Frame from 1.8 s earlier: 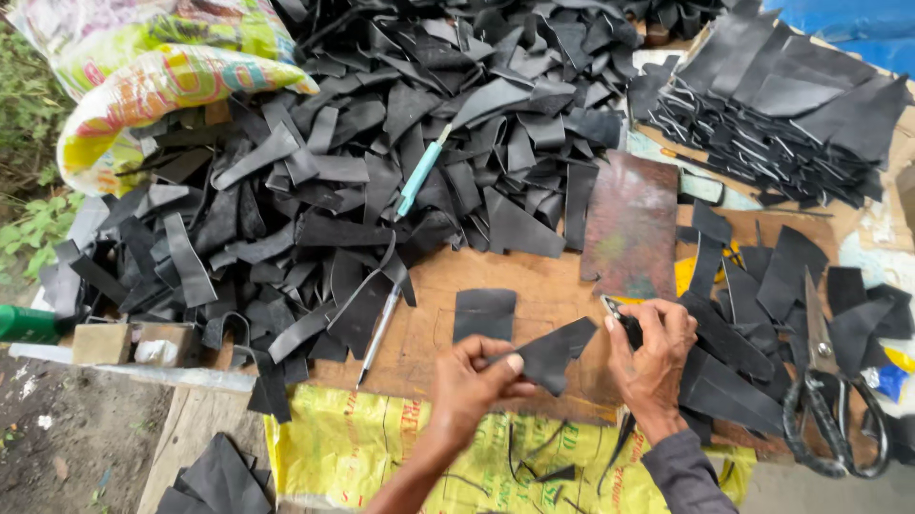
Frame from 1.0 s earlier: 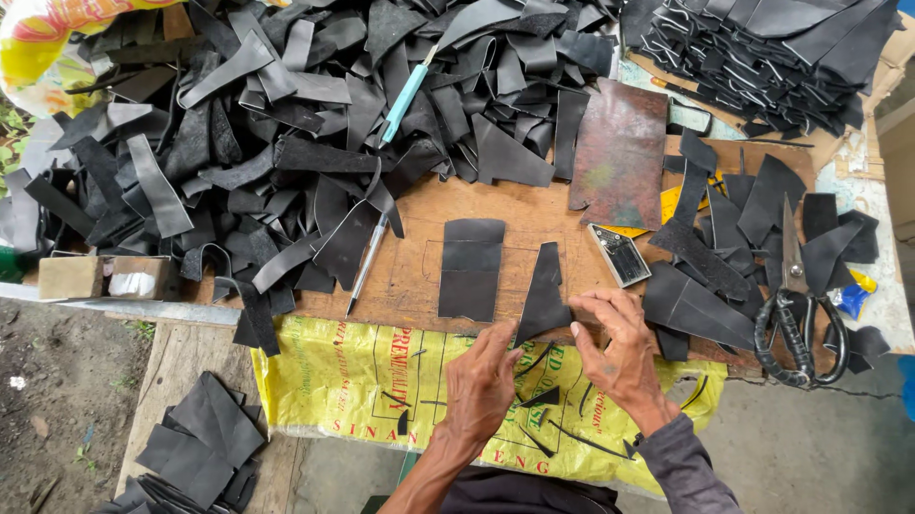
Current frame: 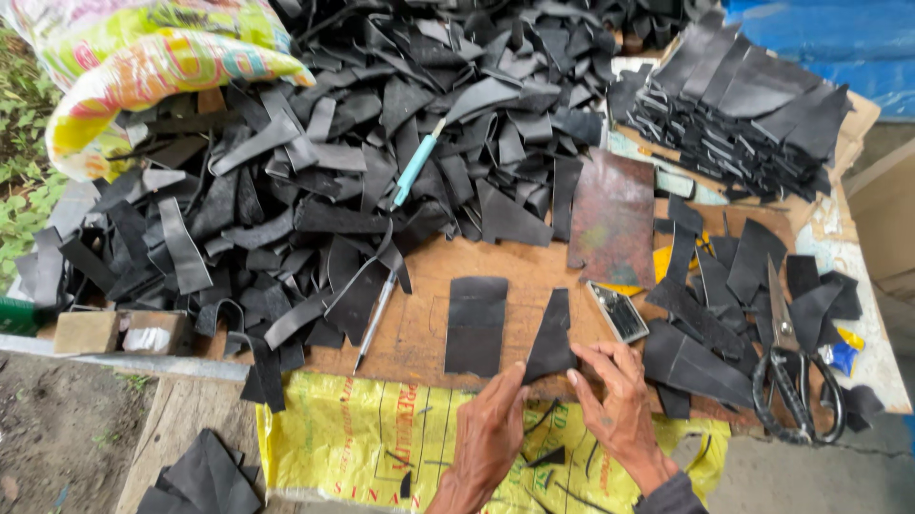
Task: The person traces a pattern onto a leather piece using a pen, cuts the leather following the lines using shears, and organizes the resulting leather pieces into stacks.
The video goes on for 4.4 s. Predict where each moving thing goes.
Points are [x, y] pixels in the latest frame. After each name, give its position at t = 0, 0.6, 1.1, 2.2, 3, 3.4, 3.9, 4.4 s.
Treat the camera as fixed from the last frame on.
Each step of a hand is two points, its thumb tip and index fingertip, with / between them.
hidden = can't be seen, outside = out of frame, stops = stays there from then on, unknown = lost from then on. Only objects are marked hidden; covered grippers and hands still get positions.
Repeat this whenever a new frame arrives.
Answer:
curled black leather piece with tab: [579, 126] [568, 113] [554, 107] [521, 283] [439, 361] [418, 368] [418, 349] [419, 342]
narrow black leather strip: [393, 257] [393, 257] [393, 257] [393, 257] [393, 257] [393, 257] [393, 259] [407, 225]
left hand: [522, 390]/[521, 364] [428, 316]/[423, 315] [429, 313]/[423, 311] [496, 324]/[499, 318] [418, 320]/[427, 305] [411, 350]/[419, 314] [411, 330]/[414, 288] [410, 329]/[410, 303]
right hand: [574, 376]/[577, 347] [543, 126]/[552, 119] [567, 107]/[566, 117] [520, 267]/[532, 232] [463, 405]/[470, 384] [457, 405]/[459, 390] [454, 327]/[453, 316] [400, 203]/[402, 187]

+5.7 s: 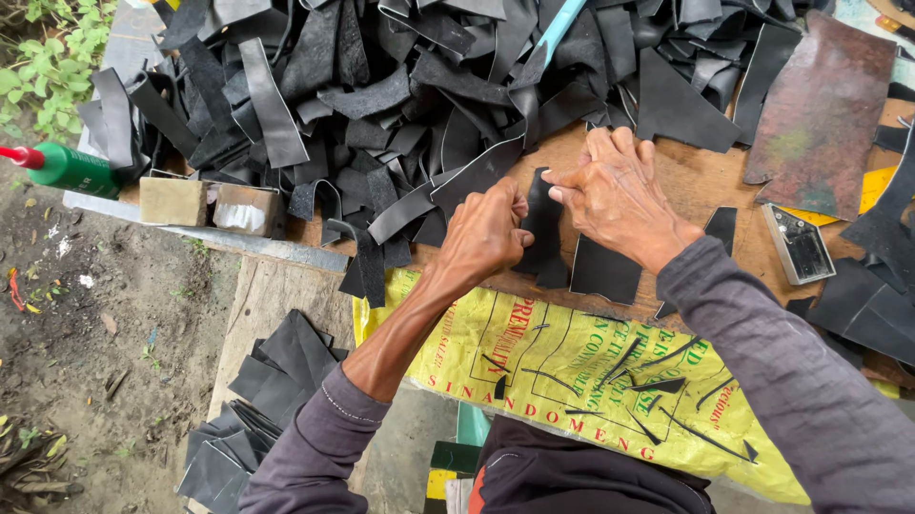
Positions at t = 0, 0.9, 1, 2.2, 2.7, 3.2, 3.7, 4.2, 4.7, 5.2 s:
notched triangular black leather piece: [719, 228] [719, 228] [719, 228] [719, 228] [719, 228] [719, 228] [719, 228] [719, 228] [879, 256] outside
curled black leather piece with tab: [542, 228] [541, 225] [544, 221] [544, 185] [541, 176] [563, 174] [560, 194] [556, 214] stops
left hand: [523, 235]/[514, 211] [517, 221]/[547, 173] [526, 213]/[549, 184] [519, 204]/[545, 161] [528, 214]/[541, 167] [547, 184]/[557, 130] [685, 138]/[674, 127] [682, 214]/[673, 207] [666, 223]/[664, 212] [707, 270]/[702, 245]
right hand: [558, 195]/[548, 178] [559, 196]/[558, 168] [555, 188]/[560, 171] outside outside outside [826, 136]/[834, 115] [752, 266]/[843, 181] [905, 293]/outside [870, 246]/[866, 216]

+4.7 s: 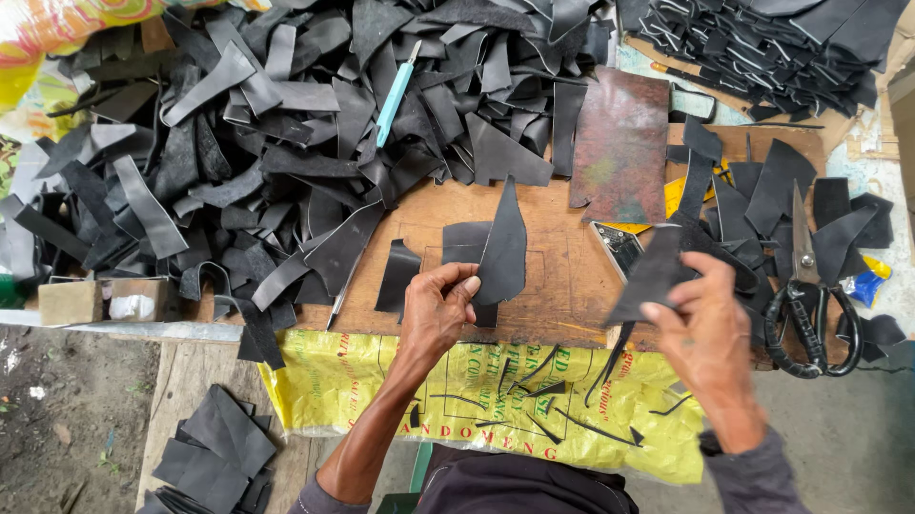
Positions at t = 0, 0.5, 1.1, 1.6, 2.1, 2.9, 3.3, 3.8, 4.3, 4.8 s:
notched triangular black leather piece: [652, 278] [678, 264] stops
long pointed black leather piece: [503, 250] [545, 285] [559, 287] [561, 290] [564, 275] [556, 293] [558, 295] [555, 293] [550, 292] [558, 274]
left hand: [478, 279]/[481, 269] [515, 312]/[515, 291] [529, 315]/[529, 295] [532, 318]/[532, 297] [538, 285]/[542, 279] [523, 321]/[525, 306] [531, 324]/[533, 309] [513, 281]/[512, 266] [533, 315]/[532, 298] [547, 287]/[548, 289]
right hand: [648, 309]/[691, 256] [614, 278]/[605, 257] [602, 254]/[573, 234] [605, 266]/[567, 240] [605, 263]/[562, 244] [608, 274]/[561, 245] [567, 287]/[563, 245] [560, 295]/[565, 240] [559, 296]/[561, 241] [566, 289]/[560, 245]

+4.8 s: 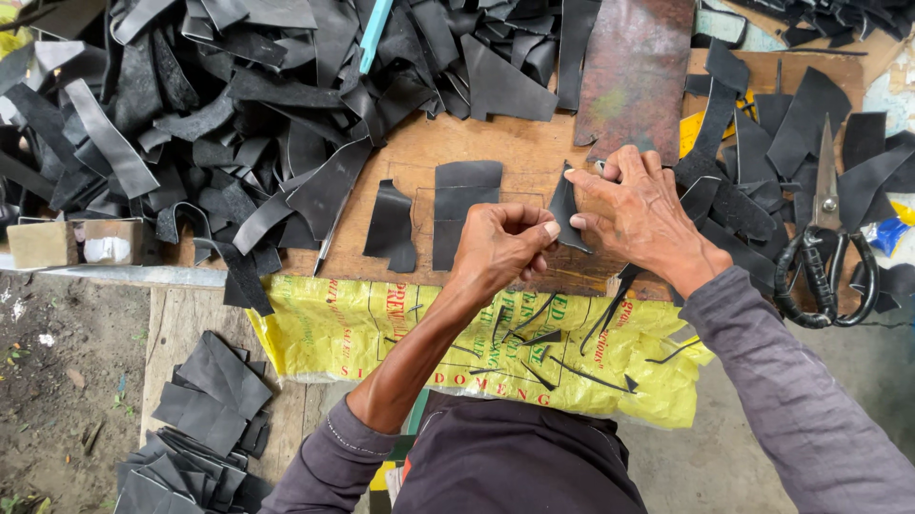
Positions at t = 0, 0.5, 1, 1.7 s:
long pointed black leather piece: [566, 214] [558, 235] stops
left hand: [554, 227]/[554, 230] [536, 282]/[527, 267] [532, 283]/[528, 245] [537, 283]/[530, 240]

